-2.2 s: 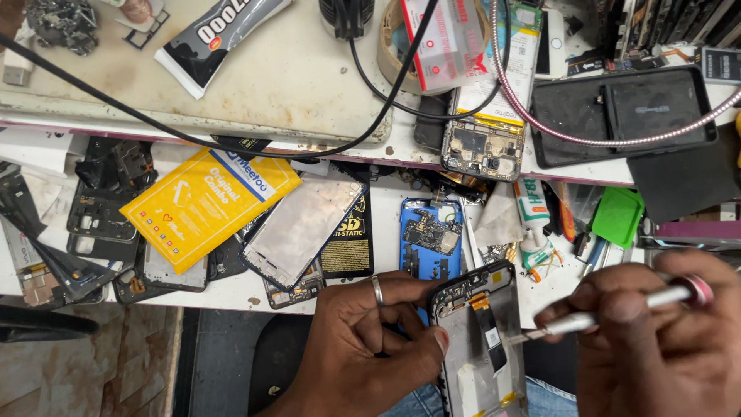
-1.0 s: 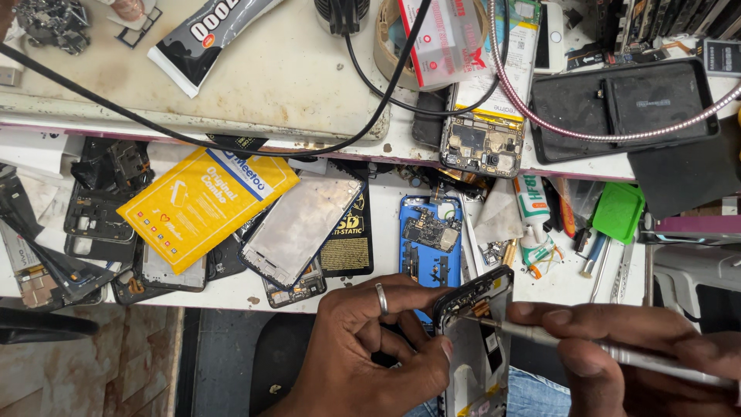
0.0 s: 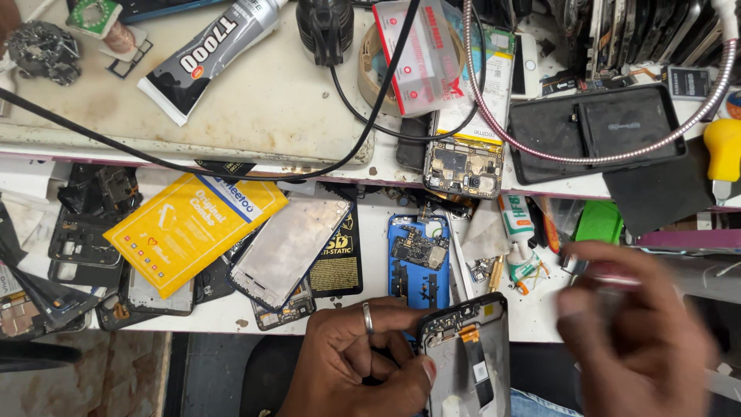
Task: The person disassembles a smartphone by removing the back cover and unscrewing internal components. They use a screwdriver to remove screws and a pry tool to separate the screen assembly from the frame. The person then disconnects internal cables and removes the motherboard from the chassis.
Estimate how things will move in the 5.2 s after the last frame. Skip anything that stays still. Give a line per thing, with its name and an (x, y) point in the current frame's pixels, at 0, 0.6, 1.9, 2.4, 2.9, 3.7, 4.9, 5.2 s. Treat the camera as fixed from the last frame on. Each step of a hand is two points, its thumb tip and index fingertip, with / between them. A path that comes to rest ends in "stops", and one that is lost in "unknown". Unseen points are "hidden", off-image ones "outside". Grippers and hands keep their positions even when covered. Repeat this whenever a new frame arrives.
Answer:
smartphone chassis with orange flex cable: (469, 376) (455, 381) (448, 367) (465, 379) (467, 393) (463, 398) (448, 368) (443, 359)
silver screwdriver with red cap: (602, 278) (494, 387) (487, 392) (547, 340) hidden hidden (507, 386) outside
left hand: (427, 370)/(427, 324) (433, 379)/(441, 332) (419, 356)/(431, 320) (429, 373)/(435, 327) (437, 382)/(452, 331) (431, 368)/(445, 338) (431, 358)/(438, 320) (426, 352)/(432, 318)
right hand: (556, 315)/(570, 281) (453, 351)/(459, 331) (468, 378)/(444, 323) (489, 341)/(502, 294) (462, 352)/(468, 310) (461, 352)/(468, 318) (453, 348)/(462, 331) (451, 365)/(451, 327)

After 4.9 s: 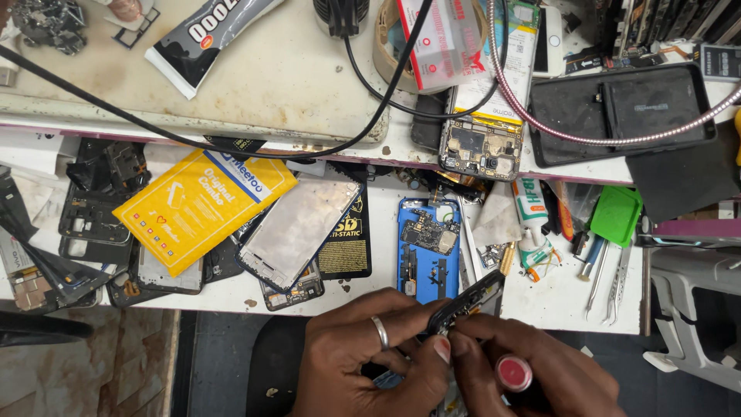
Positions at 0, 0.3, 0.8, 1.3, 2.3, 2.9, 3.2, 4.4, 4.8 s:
smartphone chassis with orange flex cable: (455, 353) (451, 345) (452, 346) (448, 346) (446, 345) (449, 341) stops
silver screwdriver with red cap: (515, 373) (491, 406) (496, 410) (488, 404) (487, 404) (500, 405) (502, 408) (497, 405) (504, 410)
right hand: (460, 334)/(470, 317) (458, 351)/(458, 312) (462, 356)/(461, 313) (455, 343)/(454, 311) (451, 344)/(453, 308) (453, 355)/(460, 315) (460, 376)/(464, 321) (461, 371)/(464, 318) (465, 383)/(463, 330)

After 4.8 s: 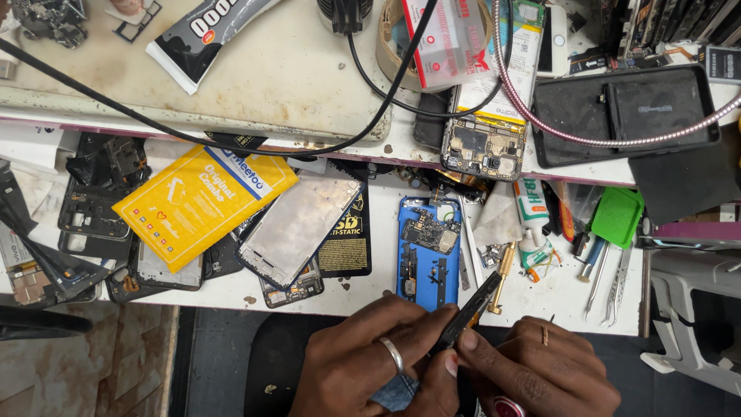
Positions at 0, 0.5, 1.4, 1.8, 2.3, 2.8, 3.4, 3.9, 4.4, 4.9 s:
smartphone chassis with orange flex cable: (452, 336) (445, 340) (468, 374) (464, 375) (465, 372) (468, 374) (461, 369) (457, 367) (461, 367) (467, 364)
left hand: (443, 354)/(449, 309) (438, 351)/(446, 309) (418, 314)/(429, 295) (419, 324)/(428, 305) (416, 328)/(428, 317) (416, 332)/(427, 321) (409, 329)/(423, 319) (408, 328)/(422, 314) (416, 320)/(425, 305) (421, 322)/(433, 302)
right hand: (470, 380)/(469, 327) (465, 368)/(463, 323) (465, 332)/(466, 308) (458, 349)/(464, 314) (454, 354)/(467, 318) (457, 357)/(466, 326) (448, 354)/(456, 323) (444, 354)/(454, 324) (453, 341)/(452, 318) (466, 333)/(465, 317)

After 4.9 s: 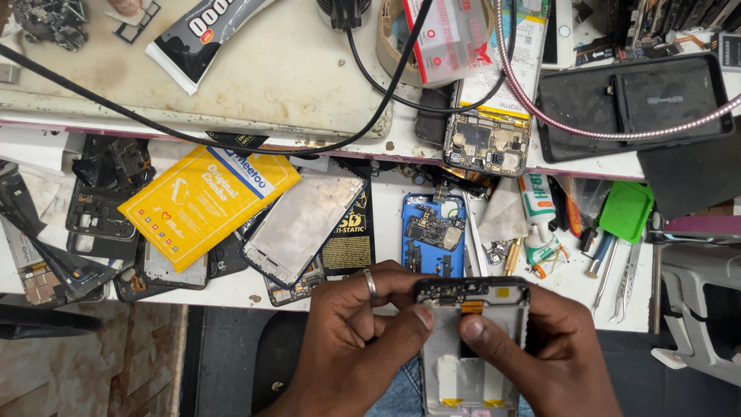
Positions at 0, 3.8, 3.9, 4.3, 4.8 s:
smartphone chassis with orange flex cable: (471, 359) hidden hidden (453, 294) (461, 307)
right hand: (471, 328)/(470, 312) (495, 256)/(480, 231) (484, 263)/(472, 237) (475, 275)/(456, 248) (479, 272)/(455, 256)

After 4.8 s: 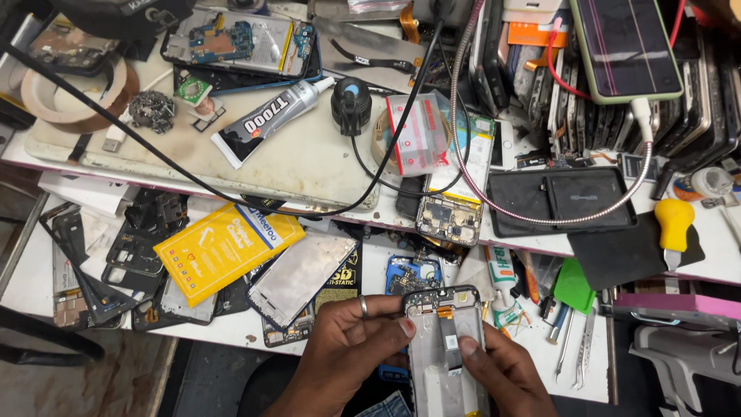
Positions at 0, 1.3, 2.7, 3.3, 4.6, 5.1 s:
smartphone chassis with orange flex cable: (449, 365) (467, 364) (482, 360) (433, 409) (365, 339) (361, 335)
left hand: (406, 329)/(417, 313) (428, 364)/(436, 313) (447, 412)/(440, 317) (383, 401)/(418, 358) (398, 331)/(391, 318) (393, 326)/(389, 317)
right hand: (466, 334)/(446, 322) (482, 326)/(464, 322) (501, 318)/(480, 313) (496, 343)/(482, 344) (442, 312)/(453, 282) (430, 307)/(440, 291)

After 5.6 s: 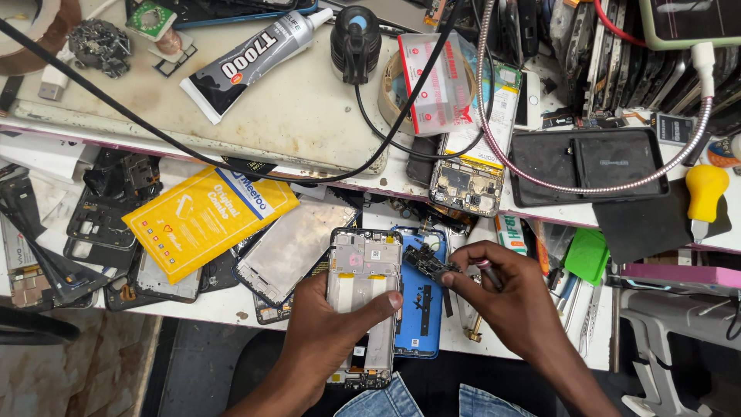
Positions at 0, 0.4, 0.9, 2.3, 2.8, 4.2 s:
smartphone chassis with orange flex cable: (362, 308) (361, 310) (369, 312) (351, 310) (379, 329) (388, 340)
silver screwdriver with red cap: (492, 278) (514, 303) (523, 301) (587, 293) (535, 310) (568, 331)
small dark motherboard: (430, 264) (447, 280) (465, 283) (536, 257) (482, 280) (513, 296)
left hand: (396, 300)/(390, 287) (394, 295)/(388, 285) (393, 295)/(393, 291) (366, 275)/(374, 276) (400, 304)/(401, 303) (412, 323)/(410, 315)
right hand: (446, 281)/(454, 271) (477, 281)/(470, 275) (486, 275)/(484, 266) (575, 250)/(574, 244) (492, 296)/(503, 270) (511, 304)/(517, 275)

